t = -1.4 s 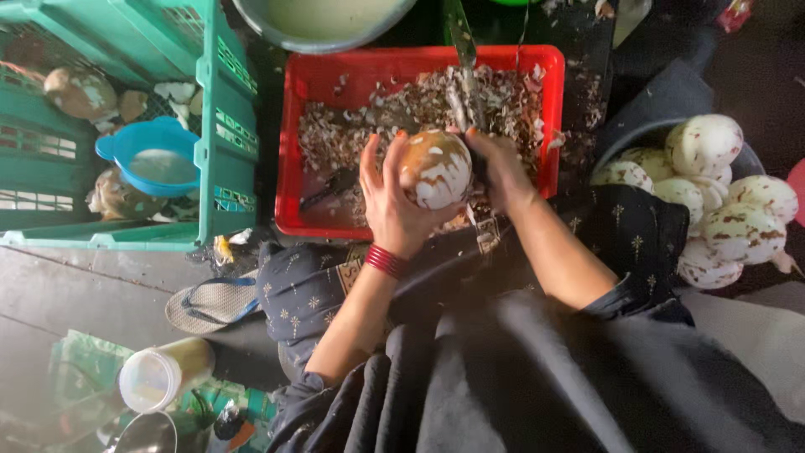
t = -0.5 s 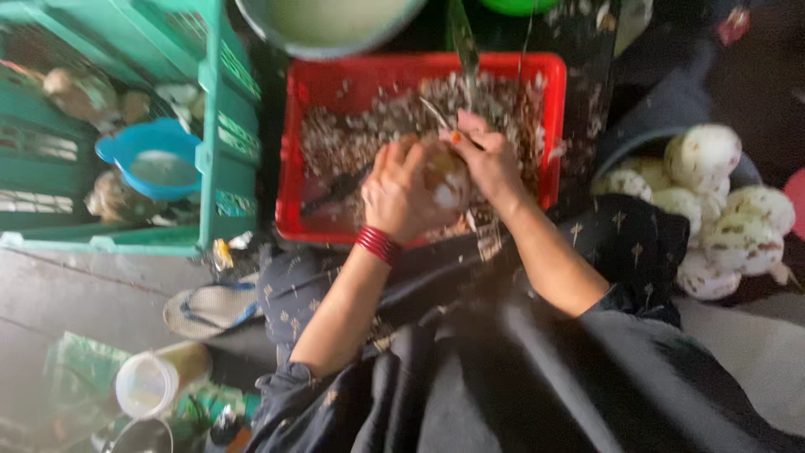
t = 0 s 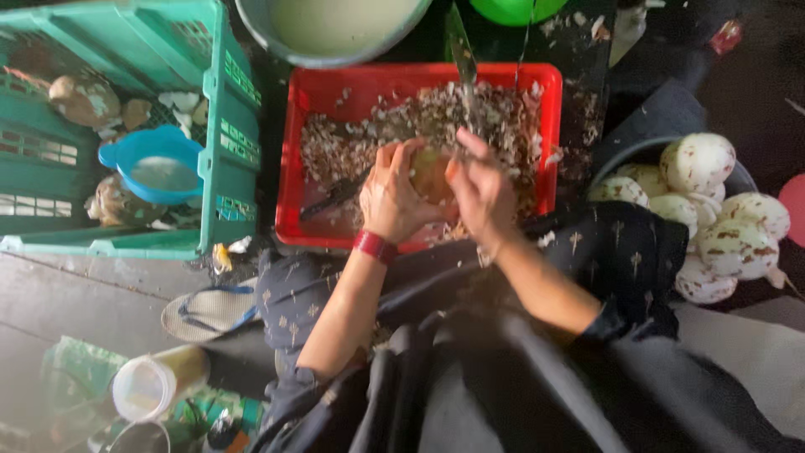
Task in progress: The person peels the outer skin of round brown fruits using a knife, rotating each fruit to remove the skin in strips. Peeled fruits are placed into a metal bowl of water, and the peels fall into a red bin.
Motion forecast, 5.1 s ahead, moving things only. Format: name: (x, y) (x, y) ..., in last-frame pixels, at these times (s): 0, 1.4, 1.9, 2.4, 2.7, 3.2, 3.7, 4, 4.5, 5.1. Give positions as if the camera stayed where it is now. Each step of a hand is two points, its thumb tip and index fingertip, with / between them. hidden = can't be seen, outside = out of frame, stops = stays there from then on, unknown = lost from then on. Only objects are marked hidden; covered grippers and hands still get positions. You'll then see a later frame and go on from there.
black-handled peeling knife: (455, 151) (439, 132) (438, 126) (439, 133) (386, 182) (454, 147) (400, 180) (456, 125) stops
left hand: (455, 205)/(421, 140) (452, 207)/(413, 139) (443, 216)/(419, 136) (446, 206)/(408, 135) (444, 197)/(417, 133) (454, 200)/(421, 124) (457, 194)/(426, 131) (457, 196)/(431, 130) (461, 211)/(431, 128) (460, 207)/(435, 135)
right hand: (452, 163)/(448, 149) (441, 145)/(432, 147) (445, 135)/(435, 140) (437, 141)/(427, 131) (421, 171)/(426, 148) (451, 172)/(447, 158) (440, 179)/(439, 162) (441, 144)/(447, 117) (468, 147)/(457, 149) (453, 168)/(454, 162)

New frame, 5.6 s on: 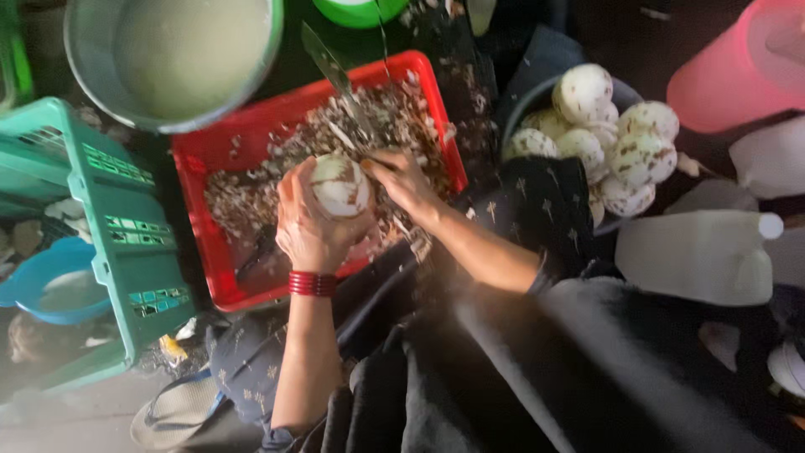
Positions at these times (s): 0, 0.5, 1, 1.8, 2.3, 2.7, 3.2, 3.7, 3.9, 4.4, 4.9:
round coconut with brown skin: (337, 187) (326, 201) (335, 193) (338, 181) (346, 180) (346, 185) (347, 181) (333, 187) stops
black-handled peeling knife: (353, 148) (374, 159) (362, 136) (338, 121) (356, 125) (355, 132) (363, 128) (362, 124) (352, 146) (330, 132) (356, 142)
left hand: (369, 214)/(313, 161) (341, 222)/(291, 186) (371, 225)/(311, 166) (369, 218)/(320, 150) (375, 207)/(325, 148) (378, 214)/(327, 150) (378, 209)/(320, 157) (368, 208)/(289, 153) (364, 199)/(318, 147) (370, 205)/(316, 155) (375, 212)/(302, 158)
right hand: (370, 165)/(362, 165) (371, 161)/(370, 156) (371, 140)/(352, 139) (351, 150)/(341, 151) (360, 149)/(355, 157) (349, 153)/(344, 151) (365, 142)/(356, 149) (362, 145)/(352, 145) (339, 157)/(336, 155) (335, 150)/(335, 148) (351, 160)/(349, 159)

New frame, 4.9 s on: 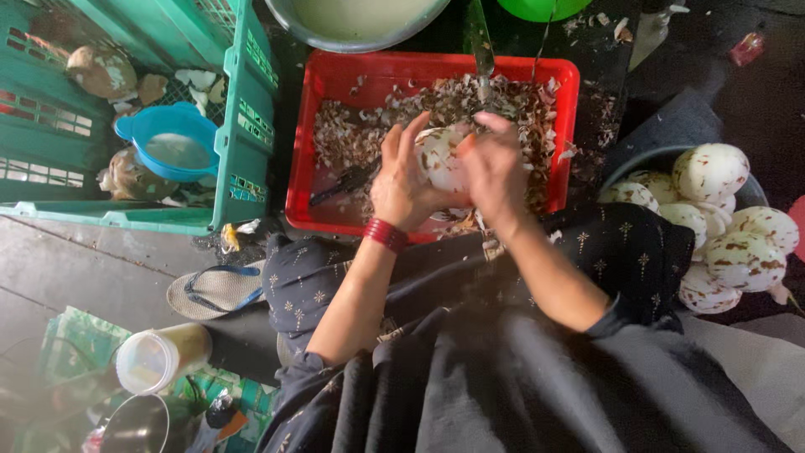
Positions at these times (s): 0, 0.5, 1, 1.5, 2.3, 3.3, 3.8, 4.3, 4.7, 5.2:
round coconut with brown skin: (443, 160) (443, 157) (440, 160) (442, 162) (443, 167) (446, 158) (457, 162) (453, 164) (454, 158) (459, 153)
black-handled peeling knife: (475, 128) (458, 125) (480, 123) (478, 122) (485, 138) (472, 105) (485, 111) (478, 135) (477, 116) (492, 110)
left hand: (465, 200)/(423, 122) (464, 187)/(433, 128) (462, 200)/(410, 133) (460, 203)/(418, 122) (461, 218)/(414, 139) (464, 191)/(442, 125) (469, 200)/(453, 121) (474, 193)/(449, 125) (474, 195)/(452, 124) (481, 194)/(448, 114)
right hand: (465, 143)/(460, 141) (450, 133)/(447, 119) (490, 136)/(473, 132) (485, 132)/(470, 131) (489, 135)/(471, 133) (468, 126)/(455, 120) (478, 123)/(465, 128) (475, 140)/(471, 127) (481, 134)/(472, 123) (502, 123)/(486, 124)

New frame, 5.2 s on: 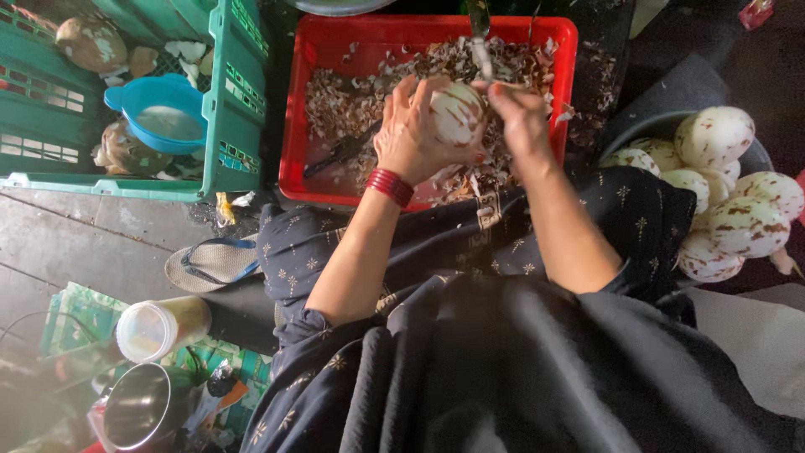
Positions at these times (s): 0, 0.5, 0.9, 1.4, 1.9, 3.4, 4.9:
round coconut with brown skin: (453, 117) (452, 119) (450, 120) (436, 121) (444, 133) (431, 124) (440, 130)
black-handled peeling knife: (487, 73) (480, 65) (481, 73) (486, 79) (494, 90) (480, 95) (471, 77)
left hand: (476, 159)/(441, 77) (467, 164)/(442, 84) (464, 163)/(440, 83) (457, 159)/(408, 83) (448, 189)/(421, 105) (452, 176)/(391, 106) (458, 180)/(420, 101)
right hand: (497, 86)/(481, 88) (476, 82)/(464, 79) (487, 84)/(471, 82) (498, 87)/(476, 81) (496, 94)/(475, 92) (482, 112)/(470, 102) (476, 97)/(460, 90)

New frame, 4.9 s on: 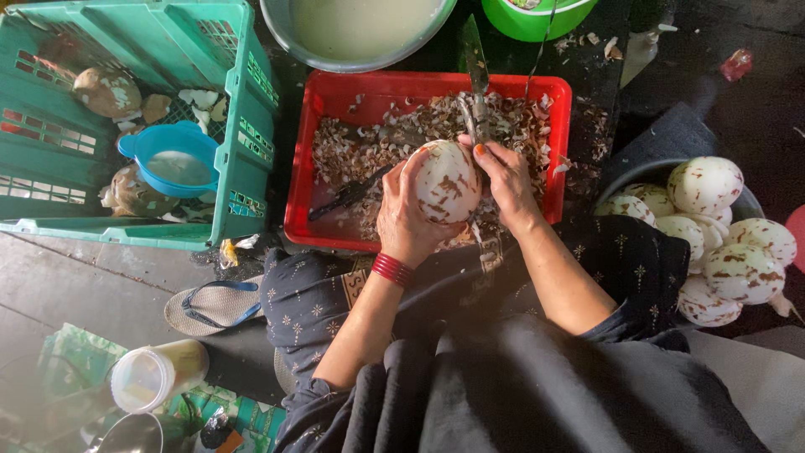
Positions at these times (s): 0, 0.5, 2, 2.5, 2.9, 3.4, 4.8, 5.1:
round coconut with brown skin: (444, 182) (443, 183) (435, 185) (435, 185) (435, 185) (431, 183) (370, 13) (361, 9)
left hand: (461, 226)/(424, 153) (461, 226)/(423, 152) (410, 152)/(389, 124) (373, 77)/(366, 60) (367, 57)/(359, 64) (412, 210)/(405, 165) (355, 34)/(347, 49) (352, 49)/(351, 56)
right hand: (477, 148)/(461, 140) (476, 147)/(461, 139) (468, 126)/(475, 115) (405, 49)/(396, 36) (400, 54)/(397, 53) (490, 131)/(490, 115) (417, 28)/(422, 30) (424, 33)/(426, 33)

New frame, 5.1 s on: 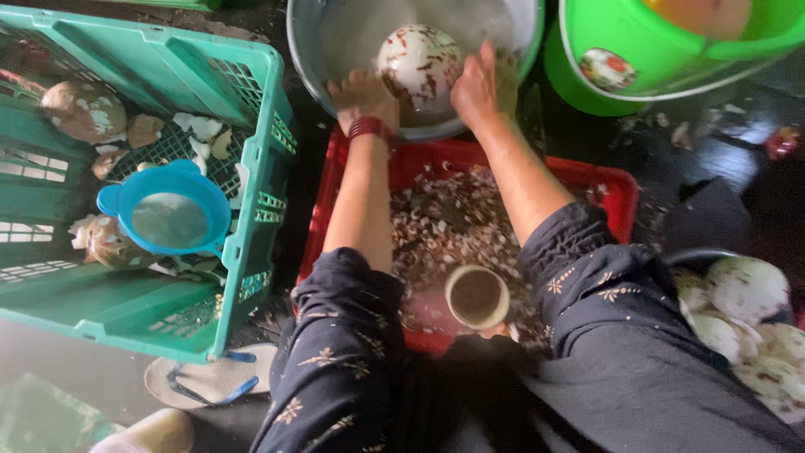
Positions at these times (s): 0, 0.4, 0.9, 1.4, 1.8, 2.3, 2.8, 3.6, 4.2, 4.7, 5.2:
left hand: (381, 81)/(378, 85) (393, 132)/(382, 89) (409, 134)/(409, 113) (352, 299)/(331, 254) (327, 326)/(322, 312) (327, 332)/(313, 314) (464, 403)/(459, 346) (337, 263)/(336, 238) (317, 253)/(318, 232) (324, 254)/(326, 235) (328, 254)/(330, 235)
right hand: (466, 74)/(469, 72) (471, 143)/(464, 121) (606, 111)/(625, 98) (711, 280)/(713, 266) (657, 322)/(673, 307) (653, 284)/(668, 281) (526, 369)/(531, 366) (566, 245)/(559, 240) (549, 234)/(541, 227) (540, 237)/(533, 227) (534, 239)/(528, 230)

